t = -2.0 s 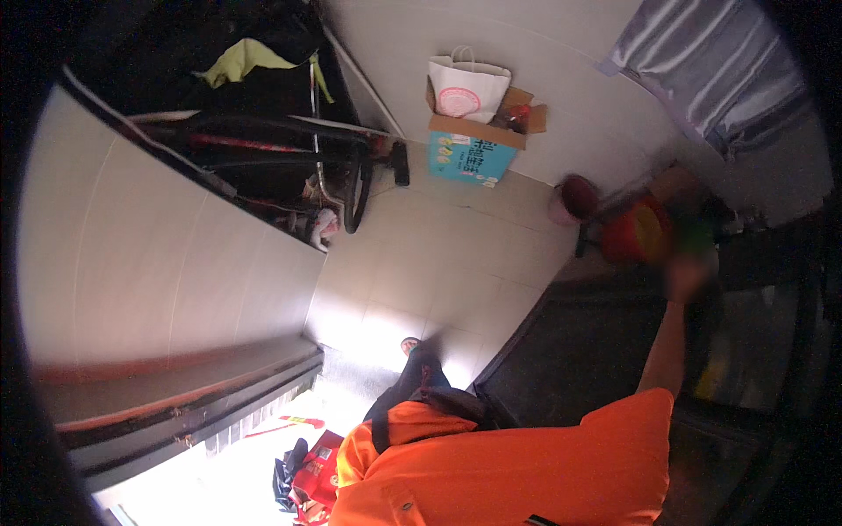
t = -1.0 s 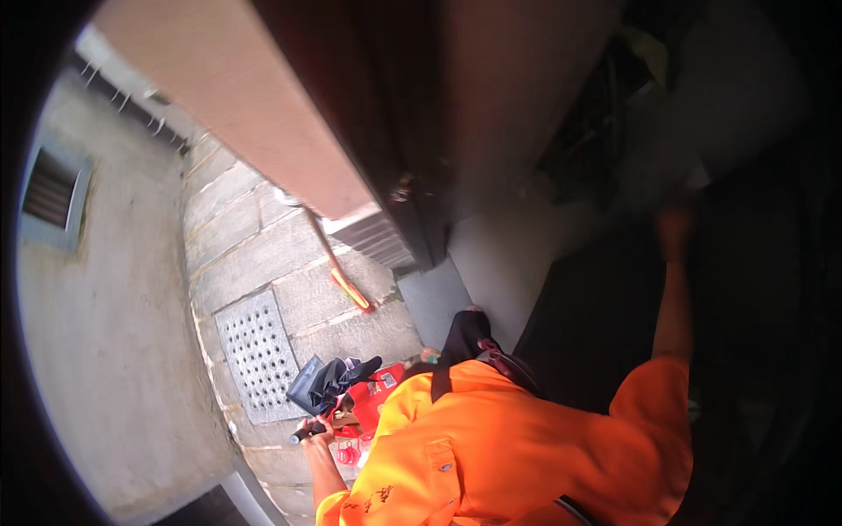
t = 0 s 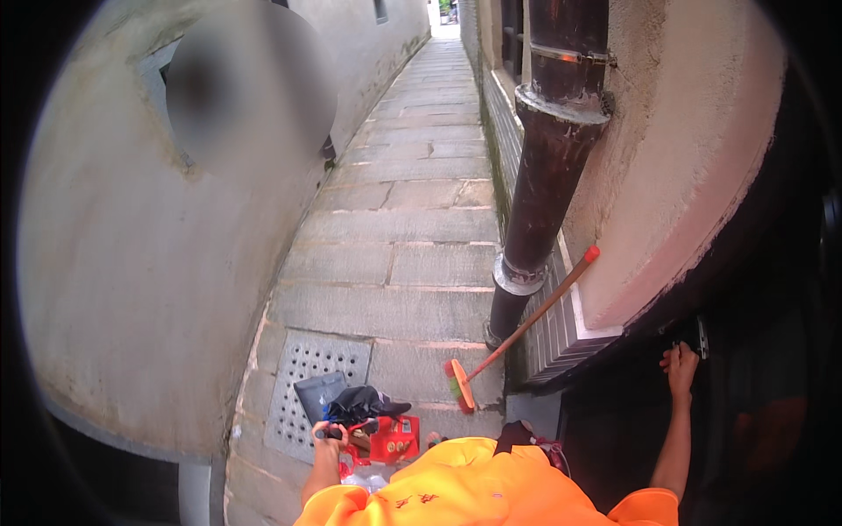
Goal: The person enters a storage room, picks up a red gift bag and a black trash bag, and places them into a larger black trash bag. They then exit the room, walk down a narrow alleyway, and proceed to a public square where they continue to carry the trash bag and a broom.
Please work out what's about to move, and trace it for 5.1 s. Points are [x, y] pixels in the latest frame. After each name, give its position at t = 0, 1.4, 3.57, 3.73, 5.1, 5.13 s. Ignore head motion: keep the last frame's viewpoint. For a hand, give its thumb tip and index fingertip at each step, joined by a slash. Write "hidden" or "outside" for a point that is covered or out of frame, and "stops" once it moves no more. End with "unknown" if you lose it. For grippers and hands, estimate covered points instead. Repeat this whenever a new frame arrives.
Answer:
dark door with glass panes: [724, 427] [694, 476] [711, 438] [712, 423] [656, 366] [656, 366]
orange broom: [513, 338] [513, 338] [513, 338] [513, 338] [485, 368] [482, 367]
dustpan bundled with red gift box, black bag and clear plastic: [368, 431] [364, 410] [377, 419] [378, 425] [348, 423] [347, 418]
left hand: [327, 421]/[327, 427] [335, 406]/[334, 411] [336, 412]/[338, 416] [338, 414]/[339, 419] [313, 422]/[315, 423] [312, 419]/[315, 420]
right hand: [679, 345]/[672, 351] [664, 333]/[654, 329] [667, 321]/[647, 324] [663, 312]/[645, 316] [499, 379]/[501, 380] [495, 381]/[497, 383]

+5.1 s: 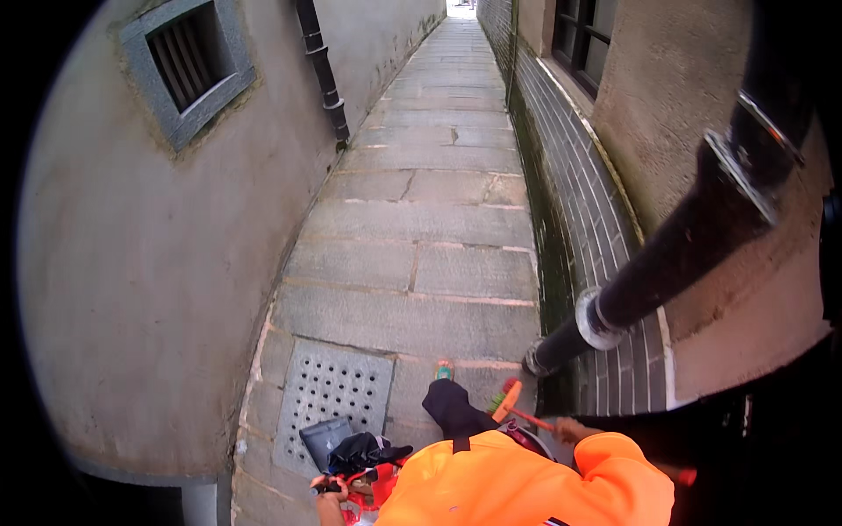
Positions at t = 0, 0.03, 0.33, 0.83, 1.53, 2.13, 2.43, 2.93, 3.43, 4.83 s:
orange broom: [542, 423] [539, 423] [521, 361] [501, 272] [505, 191] [504, 125] [505, 111] [499, 92] [482, 61] [485, 44]
dustpan bundled with red gift box, black bag and clear plastic: [366, 473] [363, 467] [347, 412] [349, 278] [382, 170] [406, 124] [416, 116] [424, 94] [430, 73] [443, 46]
left hand: [322, 475]/[326, 476] [320, 471]/[324, 472] [299, 416]/[303, 417] [309, 272]/[312, 275] [359, 157]/[360, 160] [385, 115]/[389, 119] [399, 108]/[400, 111] [408, 88]/[409, 91] [416, 68]/[418, 70] [433, 43]/[434, 44]
right hand: [556, 435]/[557, 435] [553, 438]/[553, 439] [547, 391]/[547, 394] [524, 299]/[524, 302] [515, 205]/[514, 213] [510, 134]/[510, 133] [512, 117]/[511, 116] [502, 95]/[503, 97] [488, 65]/[488, 64] [490, 46]/[490, 45]

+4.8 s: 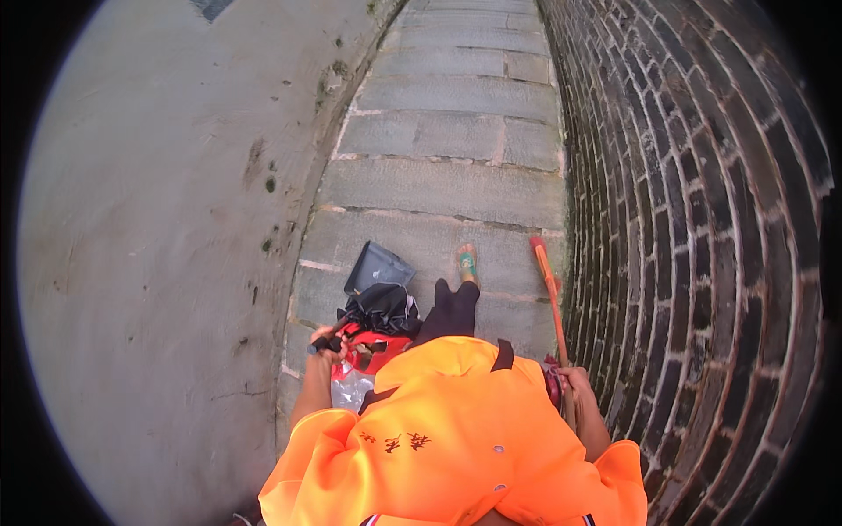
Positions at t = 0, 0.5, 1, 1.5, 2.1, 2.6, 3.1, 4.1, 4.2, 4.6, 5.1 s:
orange broom: [556, 318] [522, 207] [549, 121] [544, 50] [541, 8] outside outside outside outside outside outside
dustpan bundled with red gift box, black bag and clear plastic: [372, 331] [389, 219] [394, 137] [413, 80] [442, 24] outside outside outside outside stops
left hand: [330, 326]/[335, 331] [349, 206]/[353, 211] [358, 127]/[363, 130] [383, 72]/[387, 75] [417, 16]/[420, 20] outside outside outside outside stops
right hand: [560, 372]/[564, 374] [587, 297]/[582, 302] [573, 146]/[571, 149] [557, 67]/[559, 69] [550, 17]/[552, 17] outside outside outside outside outside outside

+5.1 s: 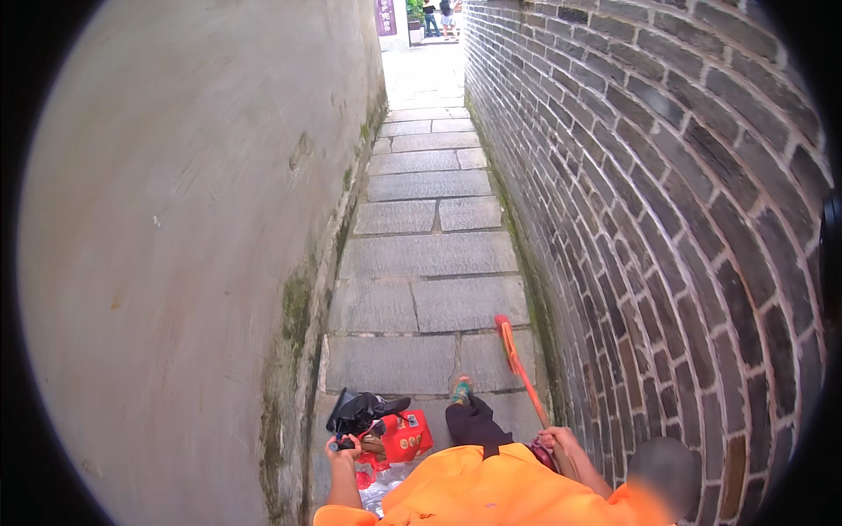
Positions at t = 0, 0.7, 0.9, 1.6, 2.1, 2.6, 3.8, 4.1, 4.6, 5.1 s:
orange broom: [528, 384] [487, 245] [486, 223] [477, 157] [469, 122] [464, 98] [449, 59] [449, 57] [447, 52] [443, 46]
dustpan bundled with red gift box, black bag and clear plastic: [382, 433] [376, 289] [375, 256] [390, 193] [403, 146] [412, 113] [421, 66] [421, 63] [420, 56] [416, 53]
left hand: [333, 437]/[340, 438] [335, 289]/[338, 292] [338, 256]/[343, 257] [361, 185]/[364, 187] [377, 143]/[379, 144] [392, 108]/[394, 109] [410, 62]/[411, 63] [410, 60]/[412, 60] [409, 54]/[412, 54] [406, 52]/[408, 53]
right hand: [542, 432]/[549, 434] [502, 283]/[506, 285] [497, 256]/[501, 256] [483, 176]/[488, 176] [477, 134]/[479, 135] [469, 104]/[471, 104] [451, 61]/[450, 63] [452, 60]/[451, 62] [452, 54]/[451, 55] [448, 47]/[449, 47]

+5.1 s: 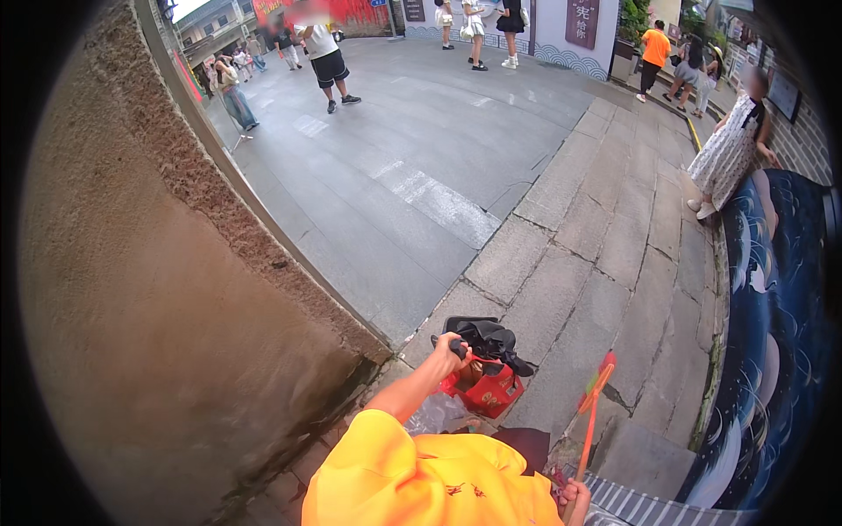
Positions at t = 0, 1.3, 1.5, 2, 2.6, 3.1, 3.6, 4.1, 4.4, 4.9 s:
orange broom: [591, 427] [663, 228] [665, 213] [665, 167] [663, 130] [663, 123] [672, 116] [683, 110] [691, 110] [702, 109]
dustpan bundled with red gift box, black bag and clear plastic: [483, 372] [565, 192] [575, 176] [589, 143] [599, 123] [612, 105] [623, 104] [635, 102] [646, 100] [664, 101]
left hand: [459, 335]/[463, 342] [535, 172]/[538, 172] [548, 157]/[550, 160] [567, 126]/[570, 128] [579, 109]/[581, 109] [596, 93]/[598, 94] [608, 92]/[610, 92] [623, 91]/[623, 92] [634, 89]/[635, 90] [652, 90]/[653, 90]
right hand: [574, 480]/[575, 485] [664, 251]/[669, 254] [666, 231]/[670, 234] [668, 181]/[672, 182] [665, 137]/[668, 136] [665, 129]/[667, 129] [673, 120]/[673, 119] [683, 111]/[684, 111] [691, 112]/[691, 112] [701, 111]/[701, 111]

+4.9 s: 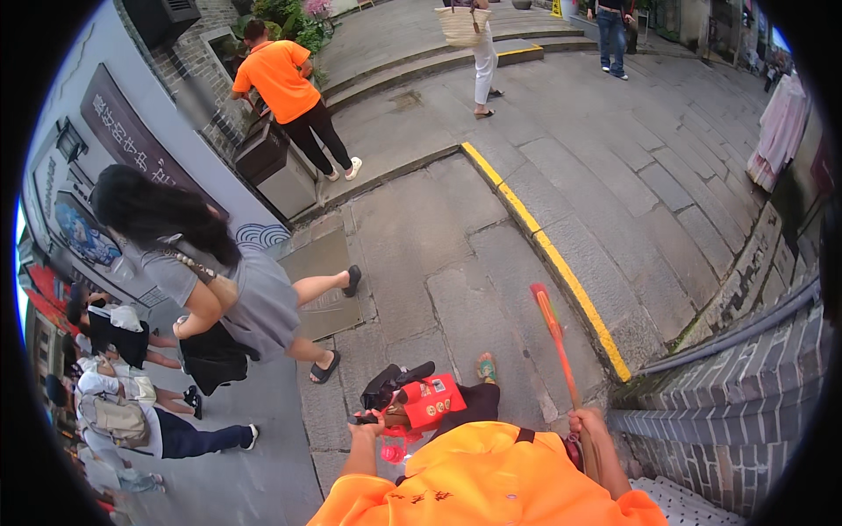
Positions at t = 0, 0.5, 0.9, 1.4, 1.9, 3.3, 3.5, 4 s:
orange broom: [564, 364] [569, 260] [549, 185] [521, 133] [509, 109] stops
dustpan bundled with red gift box, black bag and clear plastic: [413, 402] [425, 304] [428, 243] [439, 174] [452, 136] [464, 151] stops
left hand: [357, 415]/[361, 414] [379, 309]/[382, 310] [383, 243]/[387, 244] [402, 174]/[406, 175] [423, 140]/[427, 142] [442, 151]/[445, 154] [442, 149]/[446, 152] [440, 144]/[443, 146]
right hand: [571, 416]/[572, 417] [578, 300]/[582, 301] [563, 216]/[568, 219] [541, 154]/[540, 155] [519, 116]/[520, 117] [520, 111]/[519, 113] [527, 111]/[524, 114] [529, 105]/[522, 108]

